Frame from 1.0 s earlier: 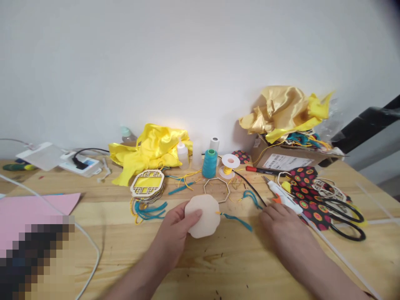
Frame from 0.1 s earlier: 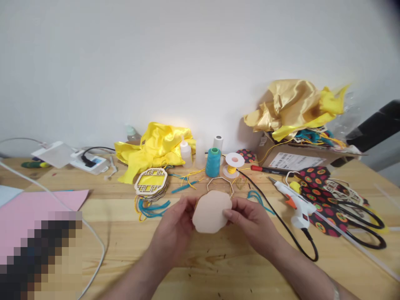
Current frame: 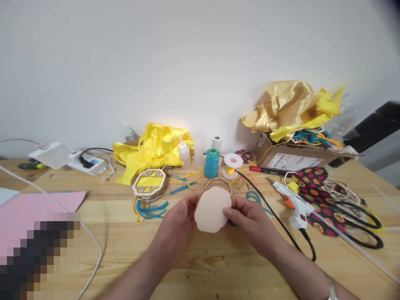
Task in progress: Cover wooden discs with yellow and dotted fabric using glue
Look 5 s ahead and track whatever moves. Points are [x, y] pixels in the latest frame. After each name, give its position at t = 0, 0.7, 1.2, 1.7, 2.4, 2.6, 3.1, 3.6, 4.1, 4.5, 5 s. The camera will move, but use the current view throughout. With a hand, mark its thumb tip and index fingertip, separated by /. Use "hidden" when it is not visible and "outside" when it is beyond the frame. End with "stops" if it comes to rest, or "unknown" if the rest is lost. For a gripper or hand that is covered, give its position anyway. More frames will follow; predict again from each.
wooden disc with yellow fabric backing: [212, 209] [215, 224] [205, 210] [203, 207] [210, 219] [213, 227] [211, 226] [220, 245] [219, 229] [219, 222] [220, 217]
teal tassel with yellow cord: [232, 223] [229, 217] [227, 214] [234, 214] hidden hidden hidden [246, 197] [265, 206] stops
left hand: [193, 203]/[208, 196] [203, 226]/[219, 210] [208, 215]/[211, 201] [207, 208]/[208, 198] [211, 225]/[215, 225] [213, 232]/[214, 237] [211, 230]/[214, 219] [215, 241]/[223, 222] [216, 224]/[216, 207] [216, 223]/[219, 214] [207, 222]/[219, 215]
right hand: [222, 210]/[224, 217] [227, 217]/[224, 229] [223, 214]/[226, 229] [221, 215]/[216, 212] [230, 238]/[228, 244] [230, 250]/[236, 262] [231, 281]/[232, 299] [256, 195]/[241, 183] [219, 221]/[217, 218] [221, 216]/[219, 220] [224, 217]/[221, 216]

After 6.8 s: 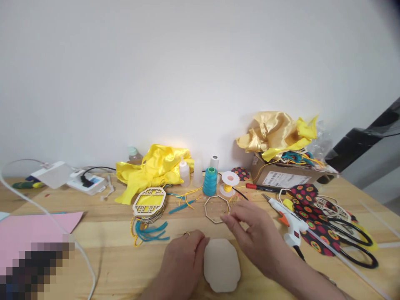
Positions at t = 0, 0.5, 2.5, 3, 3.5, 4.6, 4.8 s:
translucent glue bottle with green label: [198, 172] [198, 172] [194, 223] [196, 226] [210, 233] [250, 218] [250, 223]
left hand: [203, 237]/[203, 254] [205, 242]/[204, 257] [208, 235]/[201, 231] [209, 238]/[203, 231] [219, 257]/[212, 224] [219, 295]/[214, 219] [218, 288]/[212, 218]
right hand: [226, 213]/[233, 228] [193, 168]/[203, 142] unknown

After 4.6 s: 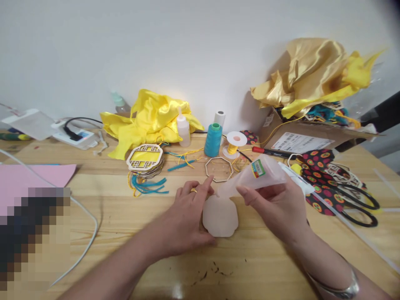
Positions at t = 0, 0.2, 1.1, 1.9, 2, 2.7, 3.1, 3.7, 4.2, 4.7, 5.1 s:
translucent glue bottle with green label: [253, 178] [251, 182] [239, 186] [244, 183] [246, 183] [247, 181] [253, 180] [236, 189] [251, 180] [255, 185] [250, 191]
left hand: [215, 238]/[213, 177] [214, 233]/[212, 176] [219, 233]/[209, 172] [219, 230]/[209, 171] [219, 230]/[209, 171] [218, 230]/[209, 171] [219, 229]/[209, 171] stops
right hand: [238, 184]/[249, 175] [237, 190]/[247, 179] [224, 193]/[235, 185] [229, 190]/[240, 184] [231, 189]/[241, 184] [229, 188]/[242, 183] [237, 183]/[248, 177] [222, 197]/[235, 190] [237, 185]/[247, 180] [239, 192]/[254, 190] [236, 200]/[247, 194]

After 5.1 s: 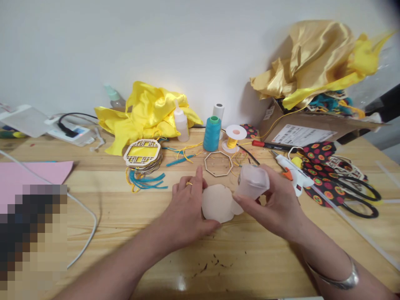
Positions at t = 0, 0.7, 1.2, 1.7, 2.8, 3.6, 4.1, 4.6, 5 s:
translucent glue bottle with green label: [250, 184] [255, 175] [254, 182] [245, 183] [237, 195] [238, 197] [246, 197] [244, 202] [250, 200]
left hand: [218, 220]/[206, 165] [218, 219]/[207, 164] [218, 219]/[206, 165] [217, 225]/[207, 164] [218, 221]/[206, 166] [214, 226]/[207, 167] [215, 227]/[207, 166] [213, 216]/[208, 166] [211, 214]/[208, 165]
right hand: [235, 193]/[246, 187] [239, 181]/[252, 178] [238, 189]/[251, 186] [229, 194]/[242, 183] [219, 207]/[234, 197] [220, 210]/[234, 201] [229, 211]/[240, 201] [228, 218]/[238, 206] [233, 213]/[242, 202]

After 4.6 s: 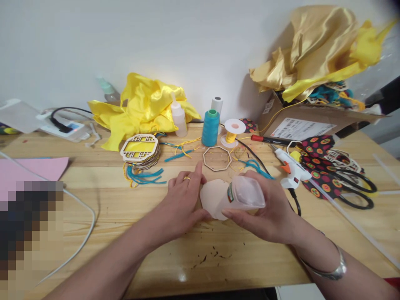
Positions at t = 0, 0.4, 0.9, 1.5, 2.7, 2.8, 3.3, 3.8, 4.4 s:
translucent glue bottle with green label: [242, 195] [248, 193] [254, 186] [252, 177] [235, 188] [235, 189] [253, 179] [247, 178] [242, 181]
right hand: [226, 211]/[236, 199] [231, 206]/[241, 195] [235, 201]/[244, 191] [233, 188]/[248, 180] [218, 199]/[233, 191] [218, 203]/[233, 193] [232, 189]/[244, 181] [229, 186]/[244, 182] [225, 191]/[240, 183]

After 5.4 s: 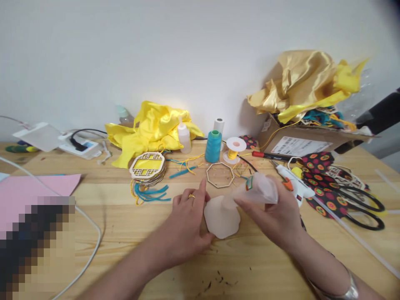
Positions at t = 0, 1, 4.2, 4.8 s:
translucent glue bottle with green label: [254, 191] [259, 185] [181, 168] [181, 168]
dark dotted fabric piece: [317, 163] [317, 163] [326, 162] [205, 207]
left hand: [210, 230]/[210, 179] [212, 229]/[209, 178] [178, 177]/[148, 152] [211, 196]/[216, 189]
right hand: [238, 197]/[248, 191] [242, 187]/[255, 189] [329, 147]/[338, 159] [231, 235]/[214, 218]

